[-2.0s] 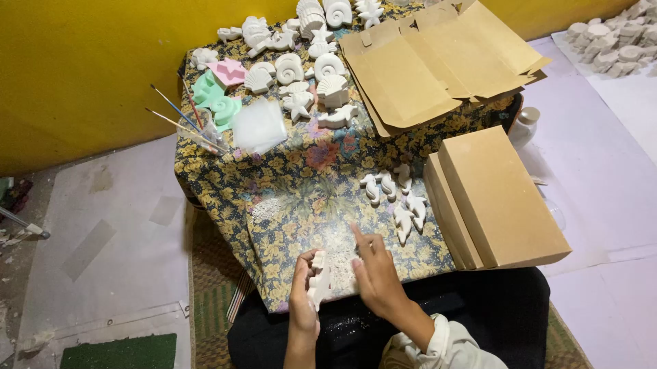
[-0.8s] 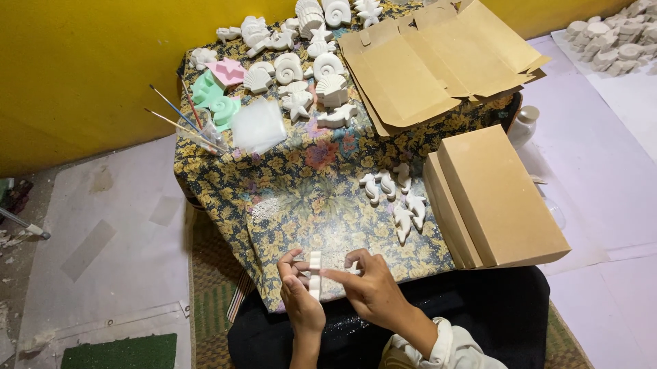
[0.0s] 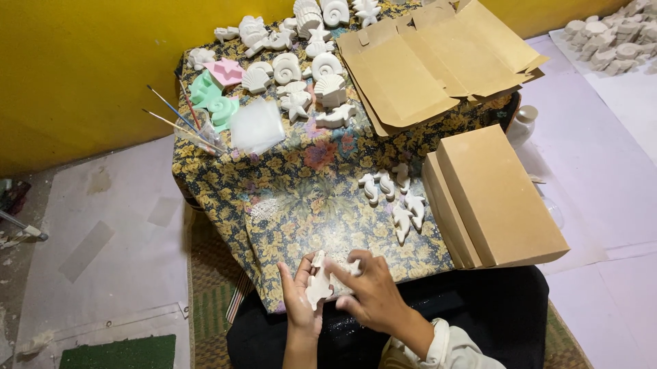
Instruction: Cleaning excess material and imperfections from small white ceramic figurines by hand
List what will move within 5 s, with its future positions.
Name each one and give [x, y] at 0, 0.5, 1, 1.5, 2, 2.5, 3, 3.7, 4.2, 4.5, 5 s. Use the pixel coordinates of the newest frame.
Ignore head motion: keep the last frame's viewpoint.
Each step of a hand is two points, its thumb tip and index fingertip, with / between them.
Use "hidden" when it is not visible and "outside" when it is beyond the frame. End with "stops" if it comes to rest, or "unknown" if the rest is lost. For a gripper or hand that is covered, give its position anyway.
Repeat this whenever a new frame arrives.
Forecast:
white ceramic dolphin figurine: [318, 281] [320, 277] [321, 272] [320, 271] [316, 274] [322, 276] [322, 277] [327, 276] [324, 270] [323, 271] [329, 273]
small roll of gray sandpaper: [352, 268] [345, 281] [360, 264] [354, 272] [370, 251] [338, 279] [334, 271] [341, 266] [337, 272] [336, 272] [345, 255]
left hand: [278, 267]/[320, 251] [300, 264]/[321, 251] [306, 262]/[320, 256] [305, 263]/[323, 256] [311, 262]/[331, 251] [310, 264]/[322, 248] [314, 264]/[321, 250] [320, 260]/[328, 247] stops
right hand: [340, 298]/[326, 262] [327, 322]/[313, 290] [347, 284]/[335, 260] [334, 297]/[326, 272] [370, 261]/[365, 233] [335, 284]/[329, 269] [334, 279]/[330, 268] [336, 271]/[334, 266] [332, 278]/[330, 272] [336, 280]/[332, 269] [344, 261]/[339, 250]

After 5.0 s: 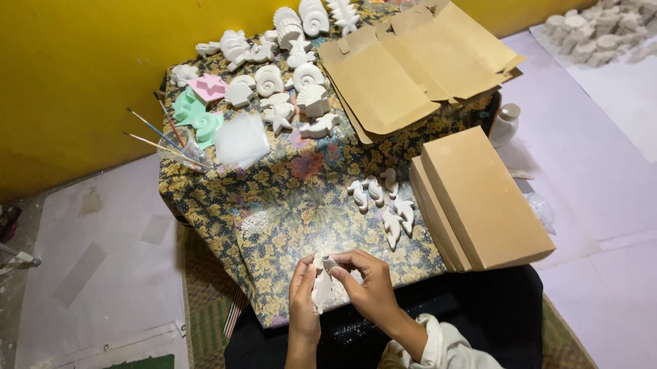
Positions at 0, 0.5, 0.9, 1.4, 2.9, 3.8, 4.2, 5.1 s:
small roll of gray sandpaper: [334, 266] [365, 260] [354, 264] [339, 270] [329, 280] [333, 265] [331, 266] [330, 272]
right hand: [334, 273]/[328, 261] [353, 265]/[347, 236] [342, 295]/[322, 265] [338, 277]/[333, 254] [329, 286]/[324, 279] [335, 271]/[330, 266] [333, 271]/[327, 272] [333, 276]/[327, 272]

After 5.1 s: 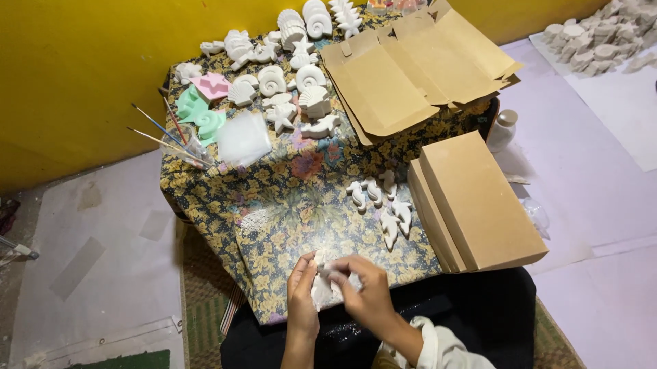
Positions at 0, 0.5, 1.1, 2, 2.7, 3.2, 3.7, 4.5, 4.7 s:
small roll of gray sandpaper: [330, 274] [330, 278] [330, 264] [326, 285] [326, 288] [332, 255] [332, 281] [332, 279] [330, 267]
right hand: [333, 278]/[326, 273] [333, 281]/[326, 278] [335, 270]/[328, 262] [332, 290]/[324, 282] [335, 293]/[328, 284] [334, 260]/[328, 253] [334, 281]/[328, 283] [335, 284]/[328, 279] [339, 268]/[331, 261]

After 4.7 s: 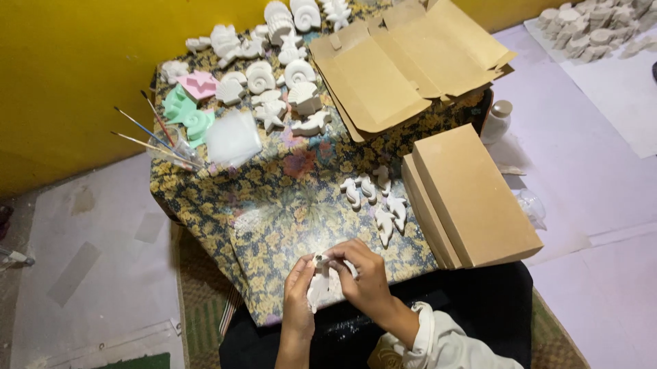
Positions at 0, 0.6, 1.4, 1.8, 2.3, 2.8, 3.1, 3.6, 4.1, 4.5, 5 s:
small roll of gray sandpaper: [324, 262] [316, 287] [324, 274] [325, 269] [345, 251] [321, 256] [321, 258] [319, 269] [320, 260] [320, 266] [317, 287]
left hand: [310, 266]/[321, 258] [304, 261]/[313, 250] [305, 261]/[313, 248] [308, 262]/[317, 251] [299, 265]/[309, 250] [302, 267]/[312, 253] [305, 267]/[317, 256] [301, 266]/[310, 254] [304, 267]/[315, 256] [305, 266]/[313, 255] [300, 265]/[308, 251]
right hand: [333, 263]/[325, 256] [325, 291]/[316, 282] [323, 279]/[316, 276] [326, 271]/[319, 266] [342, 258]/[338, 250] [330, 261]/[318, 248] [333, 262]/[317, 250] [328, 276]/[313, 264] [332, 265]/[317, 253] [330, 268]/[316, 257] [330, 293]/[312, 283]

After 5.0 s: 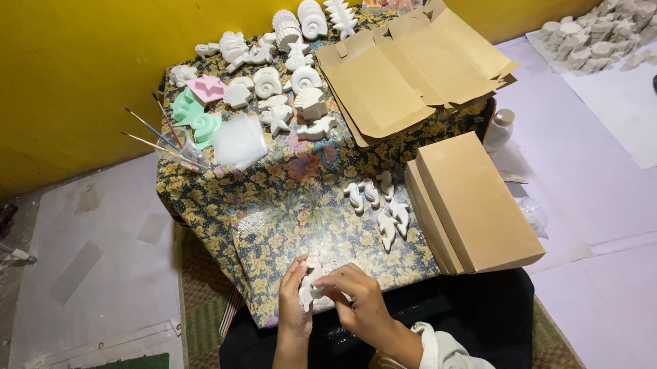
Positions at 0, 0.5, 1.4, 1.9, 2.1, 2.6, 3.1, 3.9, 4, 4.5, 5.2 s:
small roll of gray sandpaper: [320, 290] [325, 273] [323, 281] [319, 295] [332, 261] [333, 263] [333, 265] [322, 268] [323, 267] [324, 255] [318, 290]
right hand: [333, 296]/[315, 286] [335, 276]/[321, 265] [333, 284]/[318, 275] [330, 298]/[314, 291] [335, 265]/[325, 252] [341, 282]/[308, 266] [340, 274]/[320, 255] [334, 276]/[318, 268] [333, 273]/[321, 269] [332, 262]/[320, 254] [332, 295]/[315, 289]

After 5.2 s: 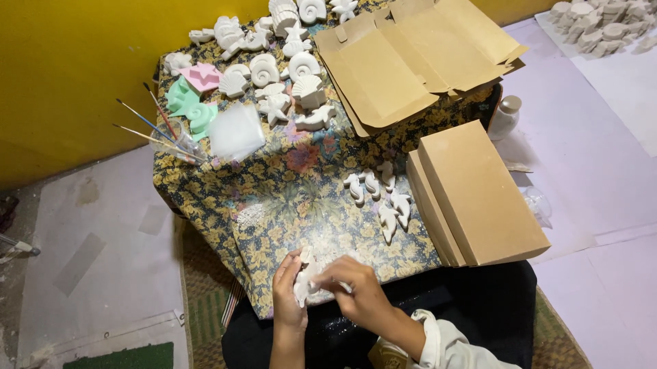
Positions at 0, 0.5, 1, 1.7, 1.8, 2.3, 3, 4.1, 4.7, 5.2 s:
white ceramic dolphin figurine: [305, 277] [303, 274] [307, 276] [305, 273] [307, 273] [318, 273] [322, 271] [317, 272] [317, 269] [326, 265]
small roll of gray sandpaper: [318, 285] [311, 292] [325, 273] [352, 248] [362, 252] [359, 264] [365, 262] stops
left hand: [298, 263]/[304, 249] [293, 261]/[301, 248] [299, 262]/[307, 248] [295, 261]/[309, 247] [296, 264]/[310, 253] [302, 270]/[313, 255] [319, 274]/[312, 257] [307, 272]/[311, 256] [309, 273]/[310, 258] [331, 279]/[315, 255]
right hand: [332, 289]/[315, 283] [326, 296]/[308, 289] [327, 277]/[317, 275] [351, 253]/[344, 241] [362, 256]/[355, 242] [351, 256]/[347, 257] [332, 287]/[322, 258] [328, 300]/[310, 269] [328, 298]/[331, 261] [332, 294]/[338, 259]

